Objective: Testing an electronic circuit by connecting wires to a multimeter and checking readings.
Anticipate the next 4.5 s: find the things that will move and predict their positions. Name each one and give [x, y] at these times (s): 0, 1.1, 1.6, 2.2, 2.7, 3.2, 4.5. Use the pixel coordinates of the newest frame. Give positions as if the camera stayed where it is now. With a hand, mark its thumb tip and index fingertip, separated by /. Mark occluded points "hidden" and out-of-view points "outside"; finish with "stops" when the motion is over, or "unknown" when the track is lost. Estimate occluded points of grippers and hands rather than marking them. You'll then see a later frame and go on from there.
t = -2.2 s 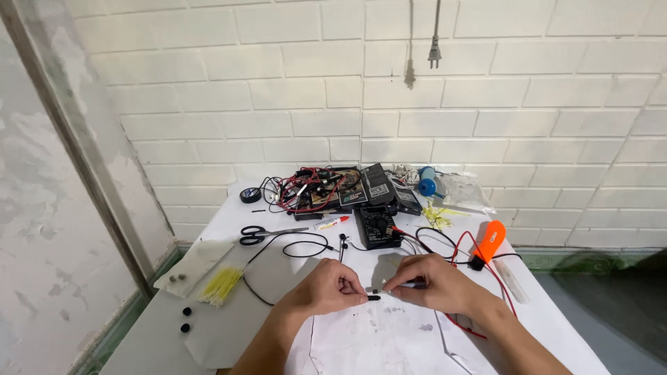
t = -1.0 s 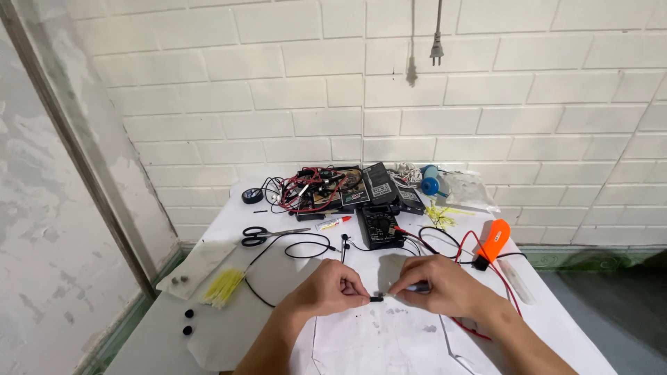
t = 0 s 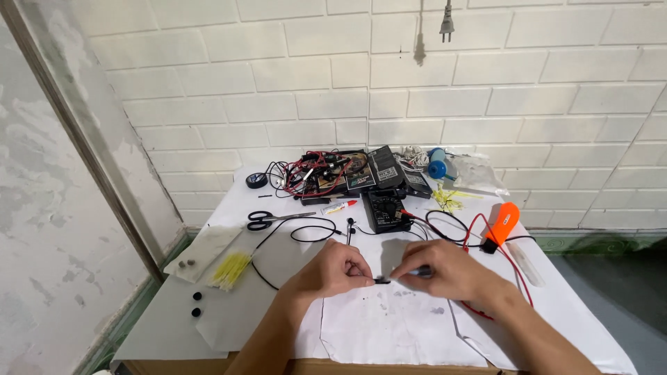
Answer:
small craft knife: [417, 272] [421, 273] [432, 257] [430, 260] [417, 275] [421, 275] [421, 271]
small black plastic casing piece: [381, 281] [389, 302] [388, 301] [384, 287] stops
left hand: [366, 286]/[367, 283] [384, 297]/[384, 280] [386, 300]/[380, 295] [380, 294]/[378, 280] [374, 293]/[374, 289] stops
right hand: [399, 281]/[392, 280] [401, 282]/[393, 283] [415, 263]/[403, 261] [411, 268]/[404, 267] [397, 286]/[393, 285] [406, 287]/[400, 287] [402, 281]/[394, 282]

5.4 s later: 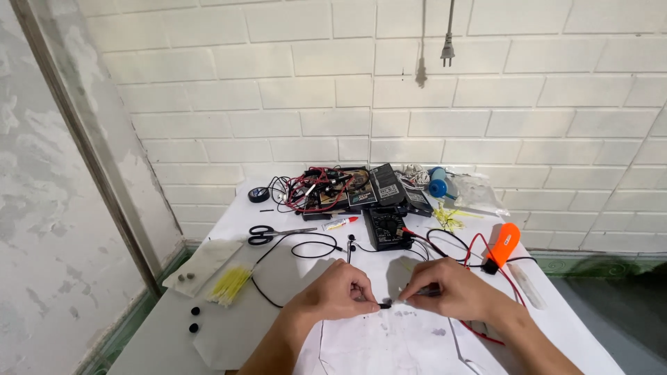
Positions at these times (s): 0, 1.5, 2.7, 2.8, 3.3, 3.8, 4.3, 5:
small craft knife: [425, 293] [419, 299] [425, 295] [424, 296] [423, 296] [415, 299] [409, 299] [422, 296]
right hand: [407, 303]/[399, 303] [403, 309]/[392, 308] [410, 305]/[402, 303] [403, 305]/[396, 304] [407, 307]/[398, 307] [399, 308]/[387, 308] [395, 307]/[383, 307] [400, 305]/[395, 307]

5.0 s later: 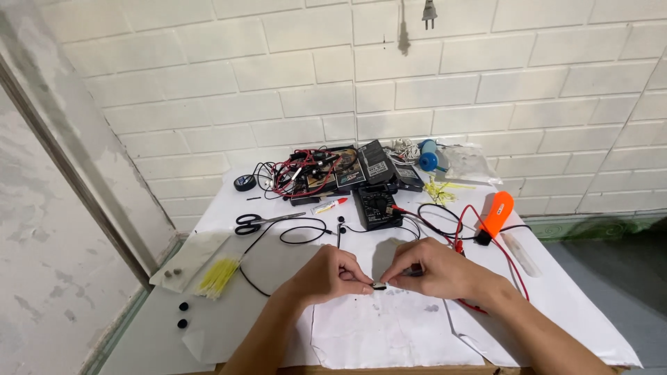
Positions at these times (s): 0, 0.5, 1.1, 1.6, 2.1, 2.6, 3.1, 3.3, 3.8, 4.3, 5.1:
right hand: [388, 283]/[383, 286] [394, 280]/[392, 283] [397, 284]/[392, 286] [393, 284]/[386, 285] [401, 279]/[394, 279] [389, 282]/[380, 282] [393, 287]/[384, 287] [392, 281]/[384, 282] [403, 284]/[396, 286] [393, 279]/[384, 280] [393, 282]/[388, 281]

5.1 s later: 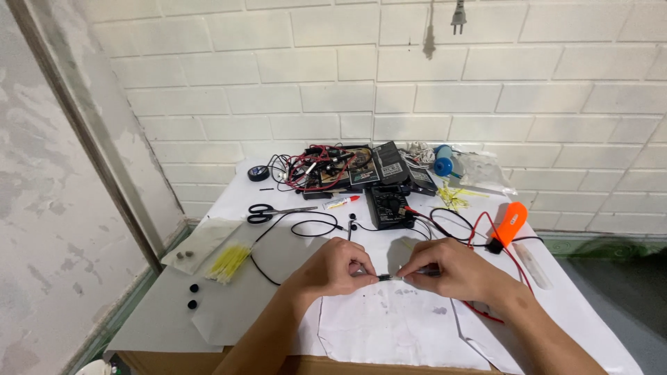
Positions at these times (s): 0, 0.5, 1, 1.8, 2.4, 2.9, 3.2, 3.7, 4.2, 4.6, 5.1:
small craft knife: [425, 272] [422, 271] [419, 271] [433, 270] [410, 273] [411, 217] [405, 249] [408, 255] [409, 257] stops
small black plastic casing piece: [384, 277] [384, 277] [381, 278] [386, 278] [346, 272] [380, 264] [383, 266] [378, 260] [383, 263] stops
left hand: [373, 280]/[370, 279] [372, 280]/[372, 281] [363, 283]/[366, 274] [374, 284]/[376, 282] [336, 246]/[324, 249] [373, 264]/[371, 261] [375, 250]/[361, 250] [372, 265]/[374, 260] stops
right hand: [406, 281]/[400, 280] [402, 278]/[396, 278] [398, 278]/[392, 277] [417, 280]/[413, 279] [391, 282]/[381, 278] [404, 222]/[391, 217] [398, 255]/[380, 247] [397, 262]/[383, 262] [396, 265]/[387, 263] [400, 265]/[392, 264] [402, 264]/[392, 264]

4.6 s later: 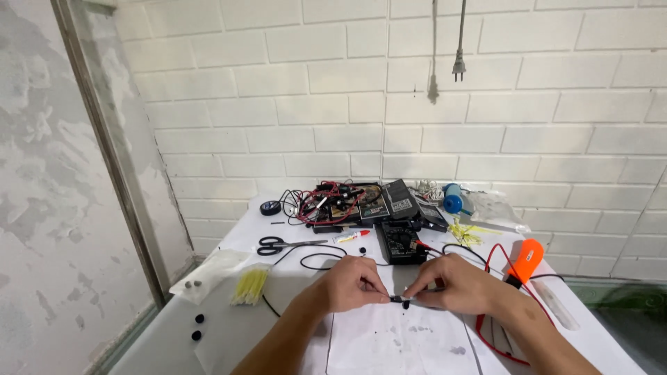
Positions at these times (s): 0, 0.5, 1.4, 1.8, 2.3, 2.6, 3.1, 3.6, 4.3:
right hand: [415, 301]/[405, 301] [416, 300]/[406, 300] [415, 301]/[400, 300] [420, 298]/[409, 296] [419, 296]/[403, 299] [419, 303]/[407, 304] [417, 297]/[408, 297] [423, 297]/[415, 296] [425, 293]/[415, 292]

